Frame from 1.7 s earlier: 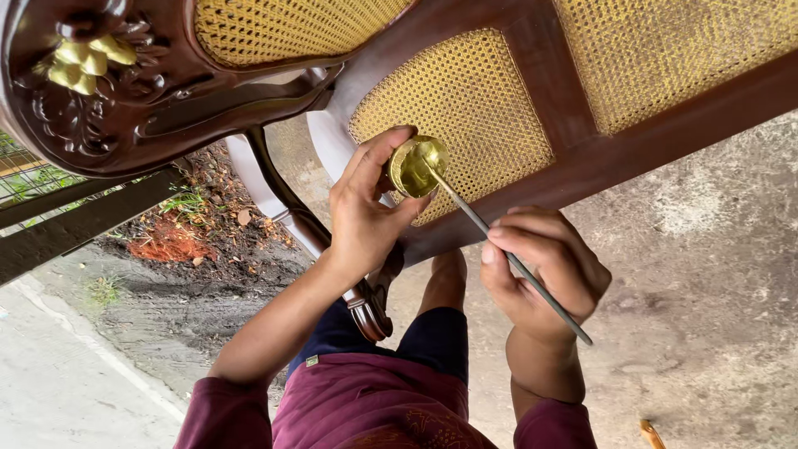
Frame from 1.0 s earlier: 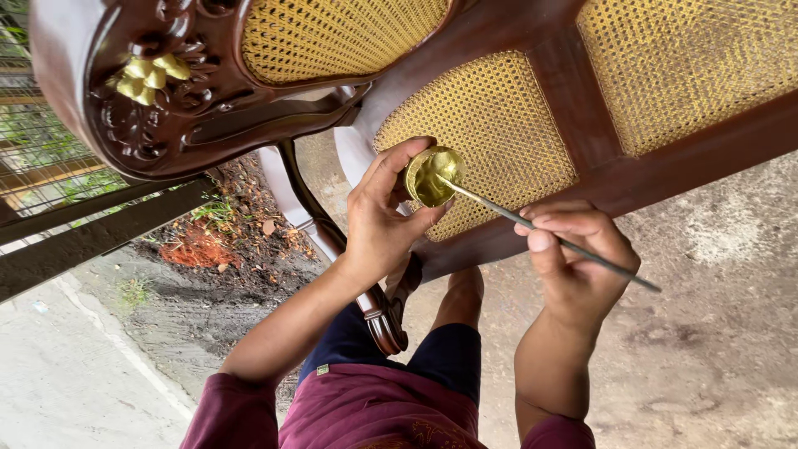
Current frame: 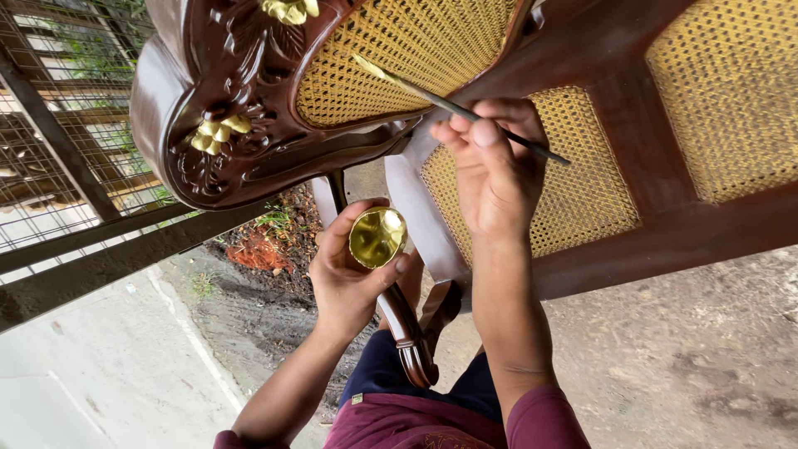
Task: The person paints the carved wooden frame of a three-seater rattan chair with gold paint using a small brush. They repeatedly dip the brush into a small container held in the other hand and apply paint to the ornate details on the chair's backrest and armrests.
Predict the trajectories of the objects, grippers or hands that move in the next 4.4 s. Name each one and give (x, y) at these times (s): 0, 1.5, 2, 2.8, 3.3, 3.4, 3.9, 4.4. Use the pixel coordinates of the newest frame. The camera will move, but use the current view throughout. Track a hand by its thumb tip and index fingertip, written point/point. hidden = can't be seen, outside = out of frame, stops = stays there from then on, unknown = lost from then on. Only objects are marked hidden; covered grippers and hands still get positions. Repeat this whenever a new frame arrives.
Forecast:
small container of gold paint: (377, 237) (369, 234) (363, 231) (365, 229) (361, 226) stops
thin paintbrush: (461, 111) (414, 71) (420, 76) (421, 63) (421, 55) (420, 61) (425, 64) (457, 80)
left hand: (405, 262)/(371, 205) (400, 256)/(365, 204) (394, 252)/(356, 200) (393, 250)/(356, 197) (390, 246)/(352, 196) (390, 246)/(353, 197) (387, 247)/(350, 196) (388, 246)/(355, 190)
right hand: (484, 125)/(489, 108) (434, 87)/(433, 72) (440, 94)/(439, 79) (447, 86)/(449, 75) (444, 82)/(448, 70) (445, 85)/(448, 76) (451, 89)/(453, 78) (471, 100)/(476, 93)

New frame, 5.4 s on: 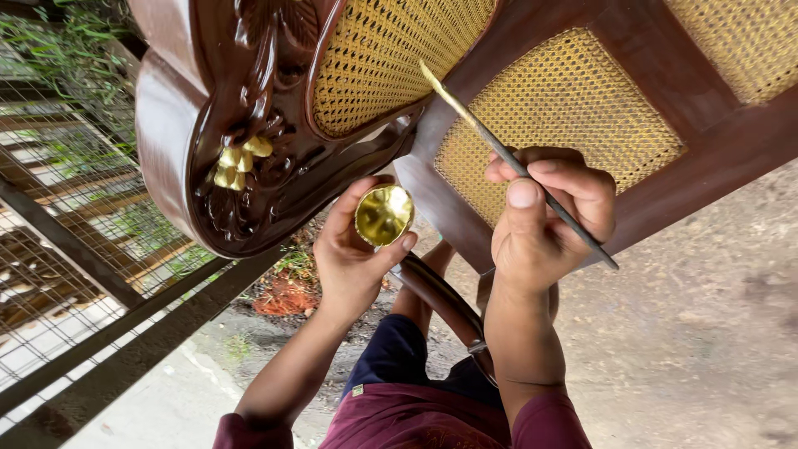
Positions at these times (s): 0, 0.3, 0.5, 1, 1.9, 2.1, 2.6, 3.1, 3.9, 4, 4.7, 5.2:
small container of gold paint: (384, 215) (388, 216) (380, 219) (381, 216) (378, 217) (377, 220) (378, 244) (381, 370) stops
thin paintbrush: (517, 167) (494, 89) (535, 71) (549, 60) (571, 73) (536, 69) (605, 195) (534, 256) (555, 189) (569, 196) (572, 191) (570, 184)
left hand: (410, 242)/(375, 186) (414, 242)/(379, 183) (406, 243)/(374, 185) (406, 241)/(374, 184) (404, 240)/(371, 184) (404, 246)/(369, 187) (407, 275)/(369, 214) (411, 393)/(374, 343) (402, 387)/(368, 343) stops
right hand: (517, 184)/(542, 167) (501, 103)/(520, 91) (518, 64)/(538, 53) (532, 49)/(551, 37) (551, 65)/(573, 56) (530, 72)/(553, 61) (601, 201)/(621, 189) (531, 272)/(538, 262) (530, 172)/(538, 160) (529, 166)/(539, 155) (516, 147)/(527, 157) (506, 142)/(520, 160)

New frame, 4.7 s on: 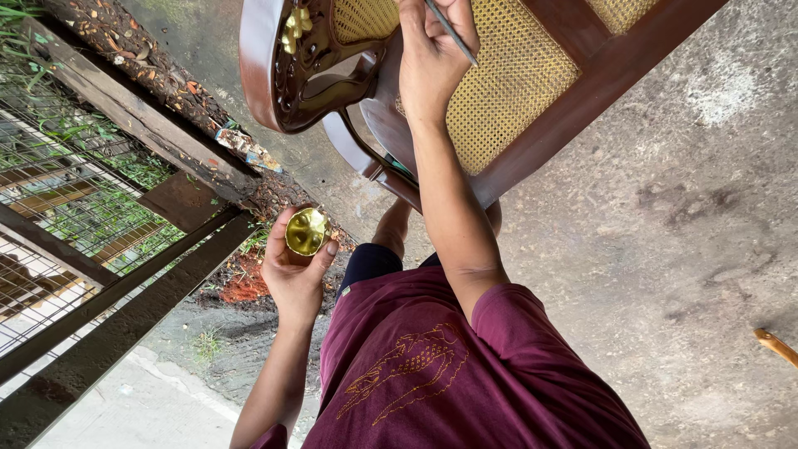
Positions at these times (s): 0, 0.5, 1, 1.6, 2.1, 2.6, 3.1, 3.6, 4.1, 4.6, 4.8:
small container of gold paint: (307, 231) (307, 233) (306, 227) (306, 231) (304, 230) (301, 228) (304, 226) (320, 217) (336, 236) (337, 267) (333, 296)
thin paintbrush: (451, 32) (451, 32) (452, 24) (463, 24) (471, 20) (472, 17) (470, 14) (473, 21) (572, 251) (600, 262) (612, 253)
left hand: (333, 245)/(297, 210) (333, 246)/(296, 214) (333, 242)/(295, 208) (332, 242)/(293, 210) (332, 241)/(291, 209) (331, 240)/(291, 209) (332, 237)/(291, 206) (345, 228)/(307, 195) (357, 258)/(326, 205) (355, 292)/(326, 239) (356, 317)/(323, 269)
right hand: outside outside/(411, 9) outside/(416, 12) outside/(422, 16) outside/(421, 29) outside/(424, 23) outside/(424, 18) outside (573, 257)/(582, 252) (608, 276)/(615, 263) (624, 265)/(630, 251)

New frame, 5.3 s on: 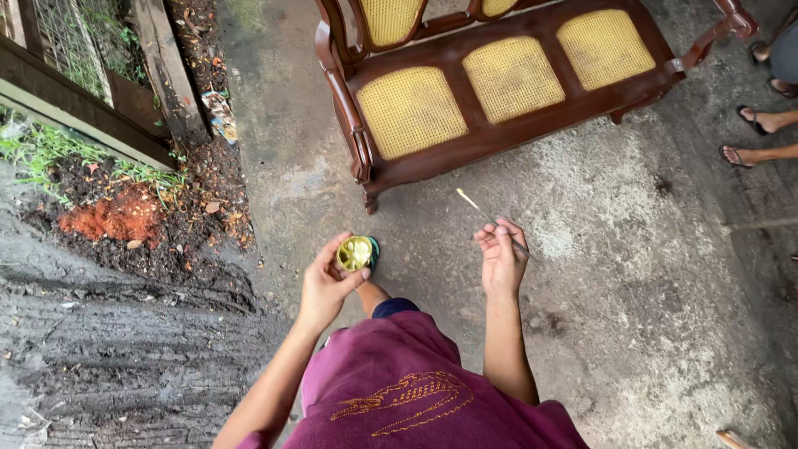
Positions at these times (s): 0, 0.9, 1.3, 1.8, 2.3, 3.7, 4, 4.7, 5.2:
small container of gold paint: (354, 253) (462, 289) (490, 280) (494, 256) (496, 234) (450, 197) (455, 206) (460, 212) (487, 209)
thin paintbrush: (494, 223) (624, 339) (651, 340) (651, 309) (671, 295) (615, 163) (615, 163) (607, 181) (650, 221)
left hand: (366, 273)/(351, 233) (467, 315)/(464, 270) (495, 302)/(492, 261) (503, 276)/(495, 238) (505, 258)/(497, 221) (469, 212)/(441, 181) (473, 221)/(445, 189) (474, 227)/(456, 196) (501, 227)/(487, 194)
right hand: (502, 229)/(502, 222) (629, 347)/(632, 338) (650, 342)/(657, 336) (657, 312)/(658, 307) (673, 298)/(676, 292) (619, 166)/(617, 161) (622, 168)/(619, 162) (611, 185)/(607, 178) (652, 221)/(651, 215)

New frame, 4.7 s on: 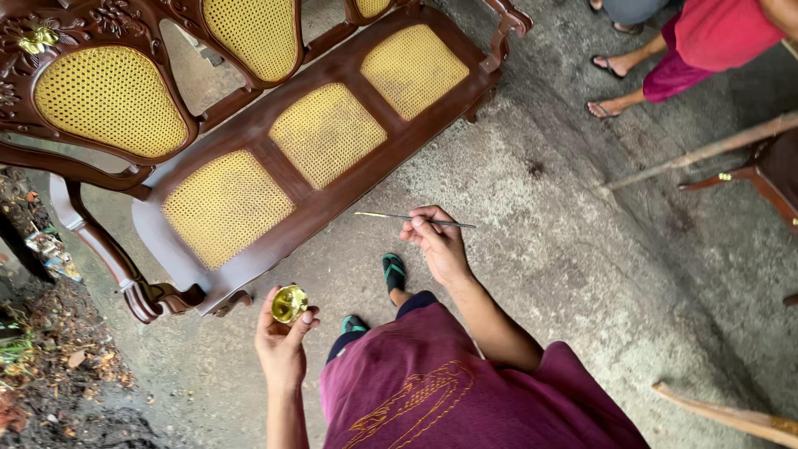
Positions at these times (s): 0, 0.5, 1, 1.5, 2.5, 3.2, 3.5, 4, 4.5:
small container of gold paint: (289, 304) (321, 286) (319, 282) (320, 277) (329, 256) (333, 250) (328, 251) (338, 247) (380, 242)
thin paintbrush: (415, 220) (468, 239) (470, 226) (454, 231) (455, 246) (473, 254) (471, 250) (479, 250) (514, 260)
left hand: (308, 315)/(282, 288) (339, 300)/(318, 270) (338, 298)/(315, 266) (337, 296)/(320, 261) (344, 275)/(333, 243) (347, 269)/(341, 239) (342, 269)/(335, 238) (353, 265)/(348, 241) (392, 262)/(389, 231)
right hand: (419, 222)/(414, 216) (469, 239)/(467, 234) (472, 230)/(470, 224) (454, 235)/(451, 229) (456, 249)/(453, 241) (474, 256)/(472, 248) (473, 253)/(471, 245) (481, 252)/(477, 243) (518, 264)/(516, 256)

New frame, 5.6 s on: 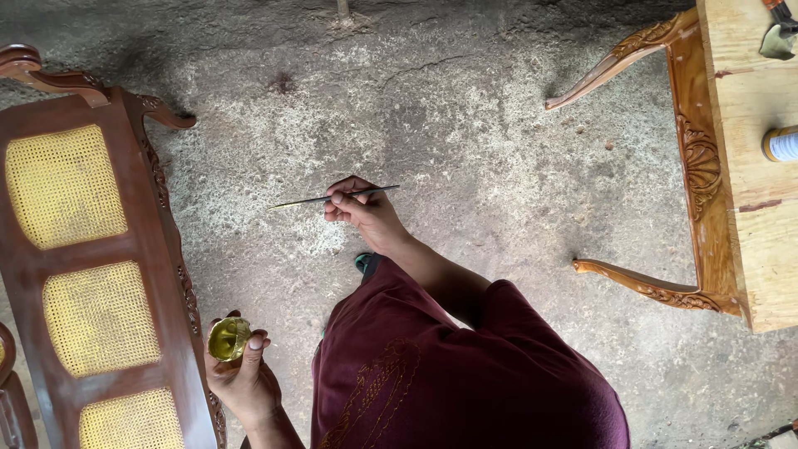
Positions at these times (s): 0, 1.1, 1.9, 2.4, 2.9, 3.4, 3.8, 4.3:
small container of gold paint: (228, 338) (247, 325) (231, 332) (236, 325) (233, 338) (251, 386) (270, 387) (280, 401)
thin paintbrush: (337, 196) (351, 195) (344, 199) (335, 198) (308, 200) (281, 215) (261, 213) (203, 242)
left hand: (255, 336)/(226, 321) (274, 325)/(245, 306) (258, 328)/(223, 317) (265, 323)/(229, 311) (261, 333)/(215, 325) (271, 376)/(231, 381) (290, 374)/(254, 387) (292, 385)/(259, 408)
right hand: (339, 195)/(331, 192) (352, 194)/(346, 191) (345, 195)/(339, 192) (338, 197)/(331, 194) (314, 196)/(308, 194) (282, 210)/(274, 207) (264, 207)/(258, 208) (198, 238)/(192, 241)

